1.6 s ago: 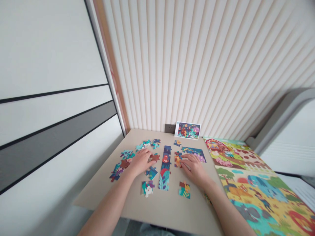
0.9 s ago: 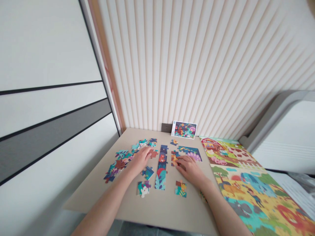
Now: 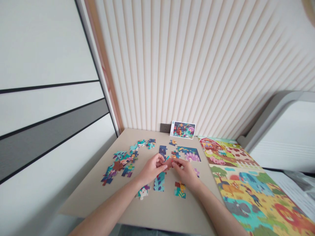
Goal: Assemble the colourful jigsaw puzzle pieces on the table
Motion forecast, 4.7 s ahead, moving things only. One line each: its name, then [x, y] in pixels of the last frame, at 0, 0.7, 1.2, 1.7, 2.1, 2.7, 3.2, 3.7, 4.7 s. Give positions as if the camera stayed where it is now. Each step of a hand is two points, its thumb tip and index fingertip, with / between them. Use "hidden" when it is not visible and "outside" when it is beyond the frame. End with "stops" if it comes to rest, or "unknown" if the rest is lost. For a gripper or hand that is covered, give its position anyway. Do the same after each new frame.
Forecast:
reddish-brown puzzle piece: [170, 163] [168, 162] [169, 161] [171, 169] [177, 159] [171, 169] [168, 163] [165, 159] [167, 159]
left hand: [168, 167]/[164, 163] [163, 160]/[163, 156] [166, 165]/[166, 155] [169, 173]/[168, 164] [159, 162]/[163, 160] [165, 170]/[169, 166] [164, 170]/[163, 167] [162, 166]/[160, 164] [164, 163]/[162, 162]
right hand: [173, 163]/[169, 163] [174, 163]/[171, 162] [175, 162]/[173, 162] [174, 174]/[171, 162] [180, 163]/[179, 152] [176, 171]/[173, 155] [177, 165]/[172, 159] [178, 166]/[175, 163] [177, 165]/[175, 164]

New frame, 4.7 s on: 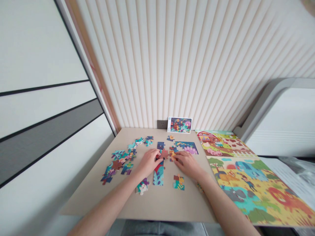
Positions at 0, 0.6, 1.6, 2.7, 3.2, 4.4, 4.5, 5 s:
left hand: [162, 159]/[160, 158] [163, 155]/[162, 153] [167, 155]/[165, 156] [158, 154]/[161, 148] [159, 155]/[161, 150] [161, 165]/[160, 149] stops

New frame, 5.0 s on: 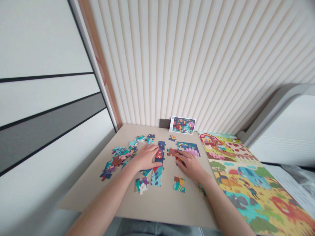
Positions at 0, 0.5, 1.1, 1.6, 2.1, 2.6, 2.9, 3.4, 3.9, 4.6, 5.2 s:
turquoise puzzle piece: [149, 140] [149, 140] [149, 140] [149, 140] [149, 140] [149, 140] [149, 140] [149, 140] [151, 140] [153, 140] [171, 154]
left hand: [161, 165]/[161, 150] [162, 165]/[161, 149] [162, 165]/[161, 149] [162, 165]/[161, 149] [162, 164]/[161, 149] [162, 165]/[161, 149] [162, 165]/[161, 149] [149, 147]/[149, 143] [150, 144]/[149, 139] [154, 145]/[154, 137] [169, 162]/[171, 149]

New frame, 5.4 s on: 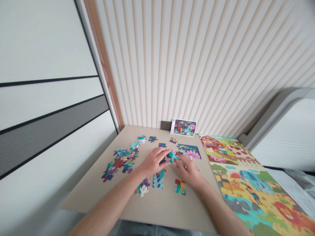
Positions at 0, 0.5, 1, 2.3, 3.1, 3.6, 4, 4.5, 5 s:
turquoise puzzle piece: [173, 156] [175, 159] [175, 160] [173, 155] [174, 155] [170, 160] [152, 154] [148, 153] [148, 153]
left hand: [169, 163]/[172, 150] [170, 164]/[172, 155] [169, 161]/[171, 159] [166, 157]/[167, 155] [149, 142]/[153, 137] [147, 188]/[153, 181] [147, 188]/[152, 183] [146, 188]/[152, 183] [146, 188]/[150, 180]
right hand: [177, 161]/[174, 161] [180, 160]/[178, 164] [181, 160]/[179, 165] [178, 161]/[175, 155] [178, 161]/[178, 151] [174, 166]/[172, 155] [154, 159]/[156, 152] [184, 156]/[182, 154] [189, 158]/[186, 159]

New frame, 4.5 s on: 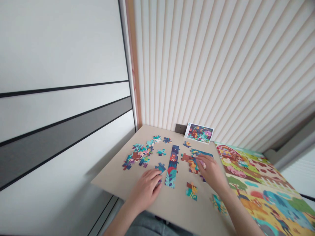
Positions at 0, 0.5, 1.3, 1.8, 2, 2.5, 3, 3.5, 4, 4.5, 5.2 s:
left hand: [160, 184]/[165, 180] [159, 184]/[163, 177] [141, 167]/[142, 160] [131, 164]/[131, 157] [130, 166]/[130, 159] [126, 172]/[126, 164] [135, 163]/[134, 160] [144, 166]/[146, 161] [148, 164]/[151, 154] [148, 163]/[150, 155] [150, 155]/[148, 158]
right hand: [198, 162]/[196, 160] [204, 164]/[200, 165] [202, 165]/[200, 166] [202, 166]/[198, 166] [201, 166]/[198, 166] [201, 167]/[198, 166] [200, 166]/[197, 166] stops

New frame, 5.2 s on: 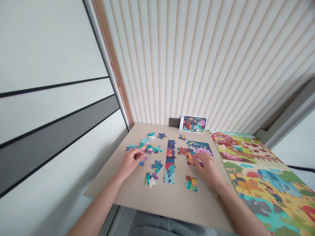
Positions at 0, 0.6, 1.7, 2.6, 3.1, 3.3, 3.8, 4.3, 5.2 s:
purple and green puzzle piece: [142, 159] [142, 156] [145, 150] [148, 153] [150, 155] [151, 156] [155, 159] stops
left hand: [145, 155]/[143, 157] [141, 152]/[144, 151] [142, 154]/[143, 146] [147, 158]/[148, 148] [148, 161]/[149, 151] [149, 161]/[150, 151] [150, 165]/[153, 154] stops
right hand: [195, 158]/[192, 160] [193, 152]/[190, 153] [182, 139]/[183, 136] [181, 136]/[186, 136] [185, 135]/[188, 134] [188, 132]/[190, 137] [208, 147]/[210, 154] [210, 148]/[211, 155] [217, 145]/[216, 152]

